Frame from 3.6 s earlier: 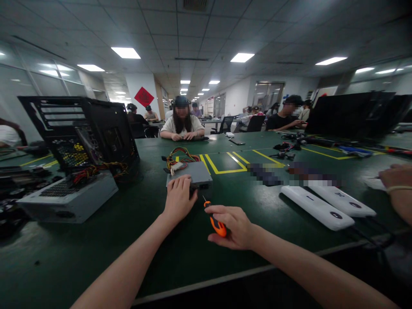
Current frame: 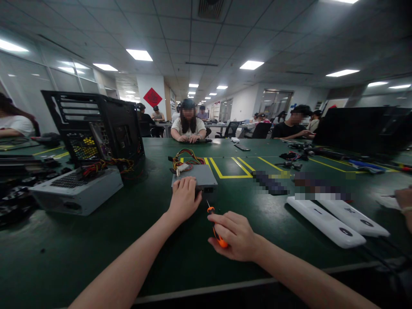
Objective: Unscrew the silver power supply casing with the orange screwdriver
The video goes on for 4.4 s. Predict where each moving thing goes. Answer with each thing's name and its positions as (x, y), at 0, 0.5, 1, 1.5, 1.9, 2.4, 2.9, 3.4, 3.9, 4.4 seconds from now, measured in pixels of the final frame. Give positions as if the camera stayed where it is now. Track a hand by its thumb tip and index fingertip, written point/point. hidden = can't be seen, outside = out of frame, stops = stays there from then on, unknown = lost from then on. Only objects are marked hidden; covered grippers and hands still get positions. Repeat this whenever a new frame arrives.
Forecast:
left hand: (199, 192)/(198, 184) (199, 191)/(197, 184) (199, 192)/(197, 183) (198, 192)/(197, 184) (203, 198)/(204, 190) (205, 198)/(209, 193) (201, 195)/(203, 183) stops
right hand: (212, 242)/(212, 234) (210, 252)/(207, 234) (210, 253)/(212, 237) (212, 238)/(210, 231) (213, 238)/(211, 232) (216, 239)/(213, 226) (211, 251)/(212, 232) (216, 250)/(214, 226) (212, 253)/(212, 231) (217, 230)/(214, 223)

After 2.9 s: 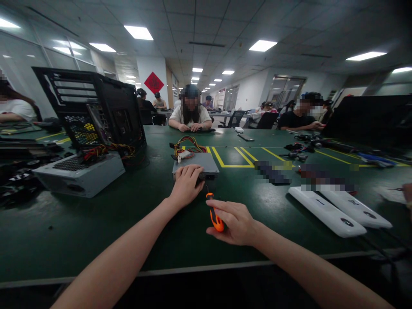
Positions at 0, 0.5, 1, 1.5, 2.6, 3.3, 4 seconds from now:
orange and black screwdriver: (214, 210) (216, 208) (215, 210) (219, 201) (215, 199) (224, 197) (218, 205)
right hand: (210, 233)/(212, 216) (215, 233)/(214, 211) (211, 236)/(213, 215) (217, 214)/(215, 208) (215, 210)/(207, 205) (225, 210)/(221, 204) (217, 221)/(212, 214)

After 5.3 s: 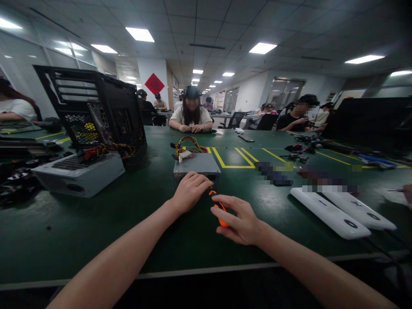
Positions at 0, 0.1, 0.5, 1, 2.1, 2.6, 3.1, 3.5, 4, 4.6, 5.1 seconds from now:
orange and black screwdriver: (218, 205) (219, 205) (220, 205) (221, 204) (225, 203) (224, 204) (222, 207) (218, 202) (219, 200) (216, 213) (211, 214)
left hand: (209, 187)/(212, 186) (208, 188)/(214, 185) (210, 189)/(215, 186) (210, 187)/(211, 186) (213, 189)/(215, 186) (211, 189)/(214, 187) (203, 188)/(208, 185) (207, 188)/(211, 182) (207, 183)/(212, 182) (207, 184)/(212, 183) (196, 179)/(201, 178)
right hand: (219, 230)/(213, 214) (219, 229)/(213, 214) (217, 224)/(215, 210) (219, 218)/(216, 210) (218, 212)/(220, 203) (217, 213)/(220, 205) (216, 215)/(217, 210) (214, 214)/(213, 206) (218, 208)/(213, 205) (211, 203)/(211, 206) (211, 205)/(206, 205)

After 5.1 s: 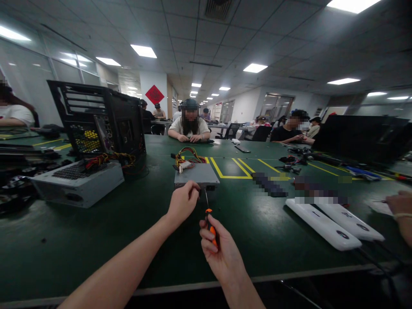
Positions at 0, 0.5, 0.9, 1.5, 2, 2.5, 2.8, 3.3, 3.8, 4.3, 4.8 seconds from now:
orange and black screwdriver: (211, 226) (210, 227) (210, 227) (209, 227) (209, 227) (214, 225) (218, 215) (221, 210) (222, 215) (221, 219) (217, 220)
left hand: (196, 190)/(201, 190) (198, 191)/(204, 182) (200, 190)/(203, 183) (201, 189)/(203, 183) (201, 191)/(203, 183) (207, 196)/(209, 195) (209, 194)/(210, 193) (204, 192)/(208, 180) (203, 190)/(208, 181) (200, 193)/(204, 182) (201, 194)/(205, 182)
right hand: (211, 217)/(207, 217) (210, 217)/(207, 217) (210, 216)/(208, 217) (210, 216)/(205, 214) (210, 216)/(205, 213) (216, 215)/(211, 211) (219, 236)/(212, 223) (225, 235)/(218, 221) (217, 228)/(218, 221) (215, 232)/(219, 221) (215, 241)/(214, 223)

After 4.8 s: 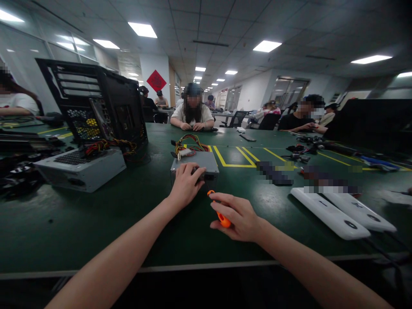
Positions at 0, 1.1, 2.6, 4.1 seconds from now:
right hand: (214, 226)/(214, 209) (212, 226)/(208, 209) (209, 223)/(209, 208) (206, 238)/(207, 216)

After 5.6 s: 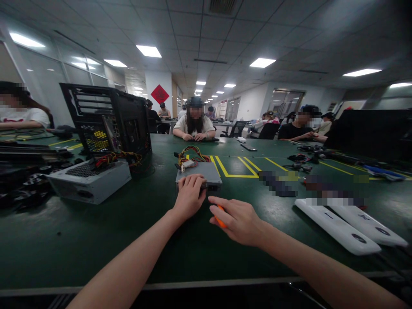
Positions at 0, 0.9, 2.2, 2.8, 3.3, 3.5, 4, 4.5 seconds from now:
orange and black screwdriver: (218, 212) (218, 216) (213, 222) (214, 219) (218, 219) (216, 218) (213, 219) (213, 220)
right hand: (215, 219)/(209, 211) (216, 225)/(211, 226) (213, 250)/(205, 226) (213, 247)/(209, 225) (217, 242)/(216, 220) (219, 241)/(213, 220) (215, 247)/(208, 228) (212, 247)/(210, 226)

